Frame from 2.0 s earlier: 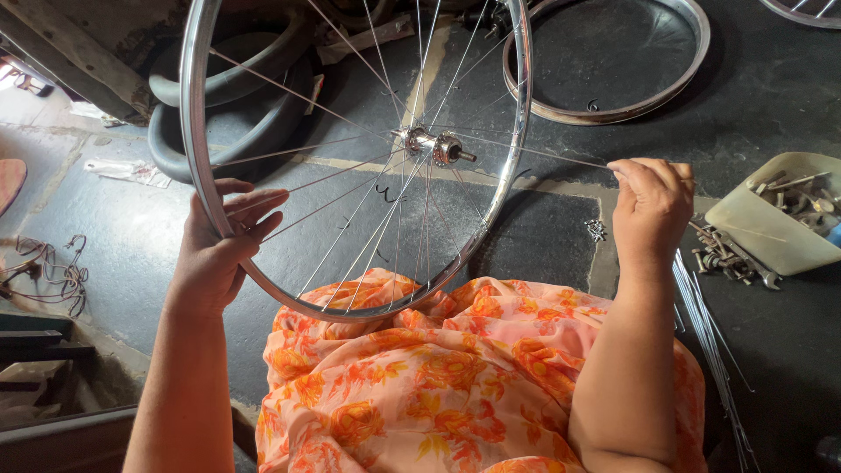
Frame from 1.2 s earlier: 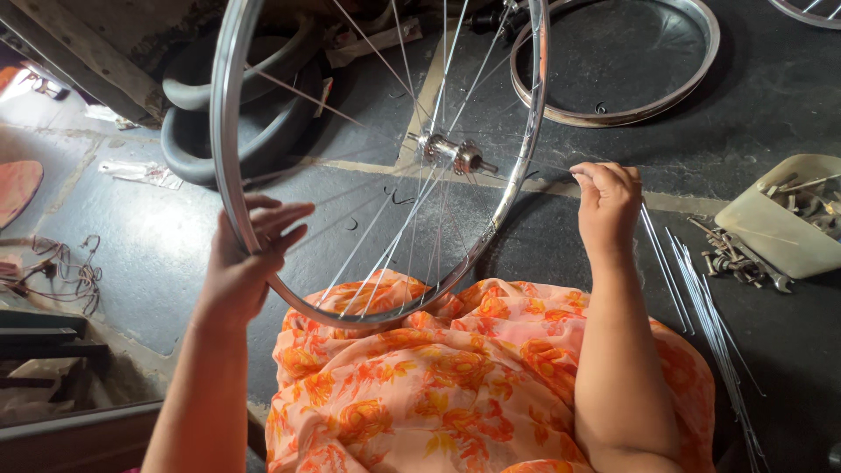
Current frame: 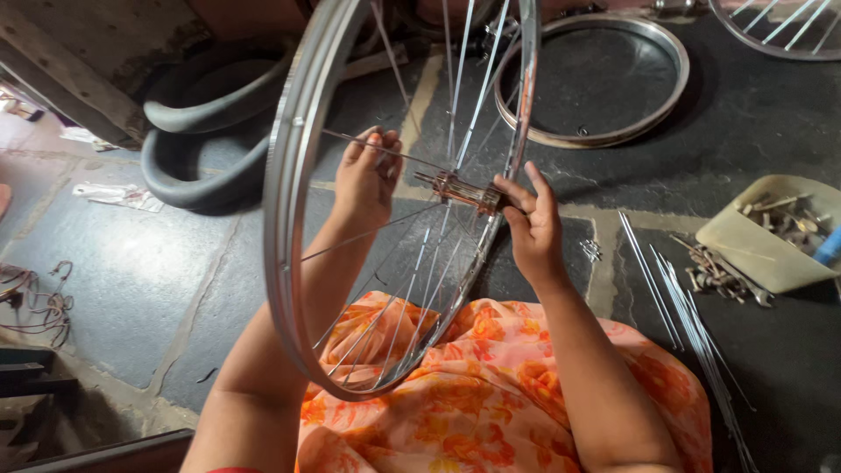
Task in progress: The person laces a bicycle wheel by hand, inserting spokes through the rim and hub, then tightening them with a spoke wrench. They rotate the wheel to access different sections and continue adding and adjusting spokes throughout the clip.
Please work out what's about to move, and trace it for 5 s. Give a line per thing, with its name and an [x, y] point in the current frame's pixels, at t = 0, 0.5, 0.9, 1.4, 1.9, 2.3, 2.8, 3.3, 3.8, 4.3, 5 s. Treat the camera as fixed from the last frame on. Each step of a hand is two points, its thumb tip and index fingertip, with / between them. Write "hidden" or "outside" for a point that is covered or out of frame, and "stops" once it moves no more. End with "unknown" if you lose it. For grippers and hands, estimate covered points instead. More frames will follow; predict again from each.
partly laced silver bicycle wheel: [427, 181] [422, 186] [409, 190] [400, 194] [402, 193] [407, 192] [411, 187] [370, 203] [368, 199] [382, 189] [432, 220]
thin steel spoke: [388, 151] [371, 148] [356, 155] [345, 156] [347, 132] [361, 112] [353, 191] [315, 233] [320, 240] [338, 228] hidden
left hand: [375, 135]/[378, 131] [310, 136]/[306, 135] [303, 122]/[306, 127] [293, 135]/[296, 142] [326, 82]/[279, 95] [335, 60]/[338, 37] [287, 161]/[300, 161] [268, 274]/[272, 216] [250, 296]/[258, 230] [275, 292]/[284, 224] [454, 297]/[459, 247]
right hand: [509, 209]/[530, 165] [504, 210]/[526, 197] [493, 217]/[508, 202] [487, 219]/[502, 205] [484, 221]/[498, 209] [485, 222]/[499, 211] [487, 221]/[502, 207] [586, 207]/[591, 189] [578, 245]/[580, 238] [580, 235]/[582, 230] [456, 420]/[460, 405]

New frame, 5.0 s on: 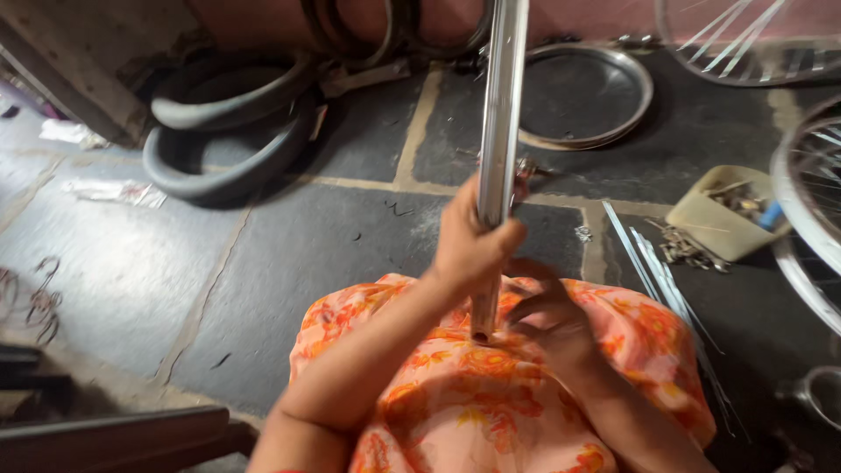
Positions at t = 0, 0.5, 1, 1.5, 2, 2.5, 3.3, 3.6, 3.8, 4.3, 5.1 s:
partly laced silver bicycle wheel: [499, 164] [466, 177] [455, 170] [449, 172] [440, 176] [437, 175] [450, 177] [445, 176] [445, 171] [447, 161] [449, 148]
small metal spoke nipple: hidden hidden hidden [561, 264] [494, 217] [491, 224] hidden hidden hidden hidden hidden
left hand: [515, 224]/[519, 185] [529, 280]/[518, 237] [498, 233]/[506, 221] [497, 220]/[504, 221] [499, 213]/[506, 211] [497, 215]/[502, 216] [501, 235]/[512, 231] [503, 240]/[512, 234] [500, 240]/[510, 237] [501, 235]/[511, 232] [502, 227]/[512, 224]
right hand: [512, 330]/[513, 321] [500, 341]/[503, 331] [495, 338]/[495, 330] [568, 271]/[565, 259] [509, 227]/[494, 216] [504, 236]/[489, 225] [517, 161]/[497, 142] [415, 89]/outside [422, 70]/outside [417, 70]/outside [524, 289]/[546, 246]

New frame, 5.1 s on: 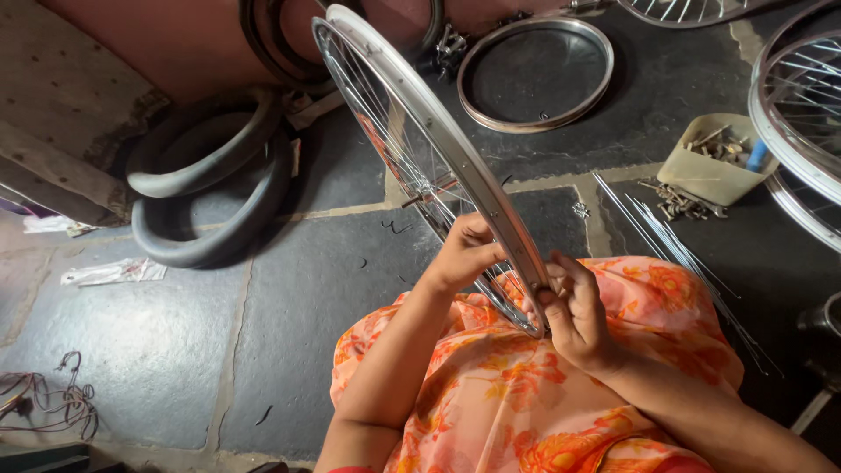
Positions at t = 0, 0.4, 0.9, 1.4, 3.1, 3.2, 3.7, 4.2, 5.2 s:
partly laced silver bicycle wheel: [440, 181] [440, 181] [445, 181] [445, 180] [400, 178] [403, 175] [416, 164] [410, 161] [401, 163]
left hand: [510, 247]/[518, 240] [512, 247]/[522, 243] [519, 245]/[528, 245] [523, 245]/[533, 246] [375, 320]/[341, 251] [373, 321]/[339, 253] [372, 302]/[343, 232] [315, 259]/[290, 186] [300, 265]/[271, 193]
right hand: [544, 299]/[555, 255] [550, 299]/[559, 258] [551, 297]/[562, 256] [552, 297]/[562, 257] [604, 227]/[598, 219] [622, 231]/[621, 217] [681, 248]/[686, 250] [695, 247]/[698, 247] [619, 231]/[607, 212]

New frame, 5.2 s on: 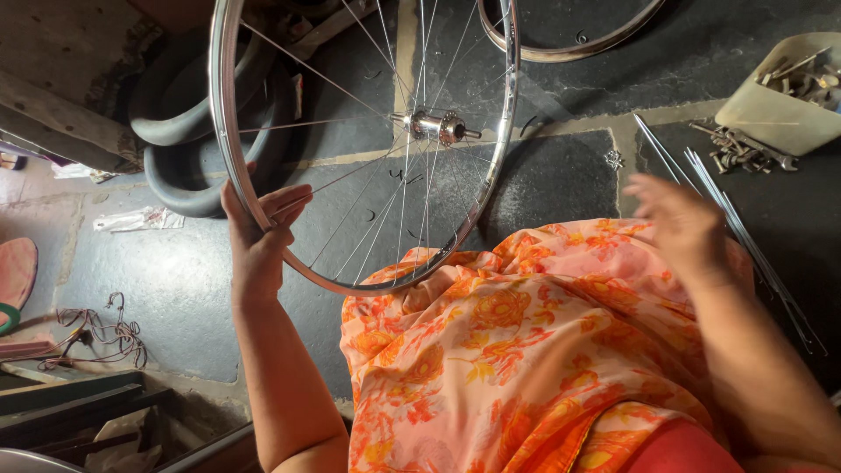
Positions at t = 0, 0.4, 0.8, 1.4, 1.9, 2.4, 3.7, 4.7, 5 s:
partly laced silver bicycle wheel: [394, 121] [398, 124] [401, 124] [417, 129] [445, 128] [447, 121] [389, 142] [400, 138] [401, 137]
thin steel spoke: [572, 171] [536, 164] [536, 160] [554, 140] [433, 117] [413, 123] [355, 157] [342, 123] hidden
left hand: [287, 242]/[247, 164] [291, 246]/[252, 168] [295, 247]/[257, 167] [309, 251]/[282, 177] [346, 237]/[319, 163] [363, 141]/[388, 133] [277, 131]/[276, 134] [304, 80]/[314, 70] [286, 144]/[311, 119]
right hand: [653, 198]/[642, 176] [616, 201]/[592, 182] [621, 196]/[594, 178] [625, 138]/[634, 134] [527, 123]/[524, 111] [495, 125]/[535, 84] [445, 146]/[474, 97] [447, 145]/[459, 126] [449, 145]/[461, 127]

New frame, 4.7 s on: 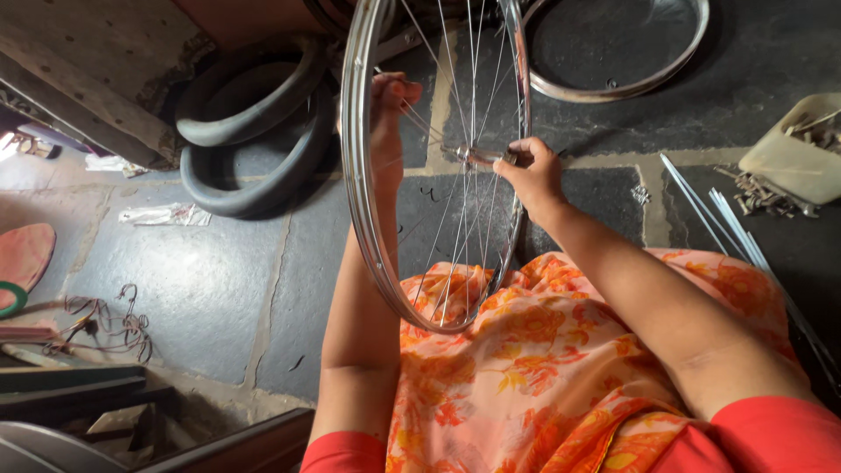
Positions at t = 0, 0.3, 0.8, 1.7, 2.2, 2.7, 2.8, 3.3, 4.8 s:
partly laced silver bicycle wheel: [449, 151] [450, 150] [454, 153] [478, 123] [491, 125] [558, 137] [561, 142] [543, 143] [537, 148]
small metal spoke nipple: hidden hidden hidden hidden [630, 191] hidden hidden hidden [613, 180]
left hand: [398, 79]/[402, 74] [364, 137]/[386, 119] [404, 249]/[403, 229] [417, 247]/[424, 221] [469, 198]/[465, 182] [590, 173]/[605, 157] [575, 185]/[603, 165] [607, 198]/[616, 196] [602, 183]/[609, 176]
right hand: [494, 161]/[506, 145] [496, 161]/[507, 146] [509, 165]/[513, 144] [649, 197]/[651, 198] [636, 196]/[634, 188] [579, 308]/[575, 299] [581, 320]/[578, 311] [600, 338]/[597, 326] [629, 192]/[618, 181]

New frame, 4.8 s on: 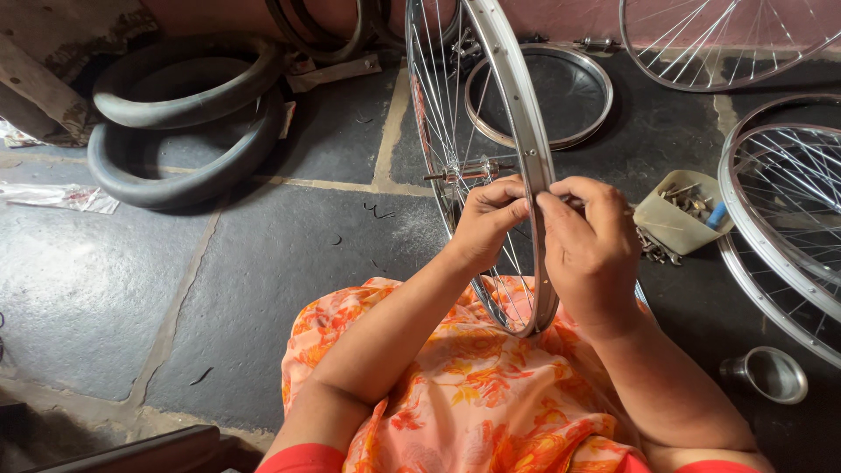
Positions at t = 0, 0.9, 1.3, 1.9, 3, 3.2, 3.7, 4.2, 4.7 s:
small metal spoke nipple: [541, 196] [561, 202] [547, 199] [534, 206] [536, 196] hidden hidden hidden hidden
right hand: [552, 208]/[545, 196] [566, 202]/[570, 193] [550, 205]/[550, 196] [540, 226]/[531, 207] [544, 213]/[536, 200] [544, 218]/[537, 207] [509, 222]/[531, 160] [508, 217]/[527, 167] [526, 178]/[525, 168]

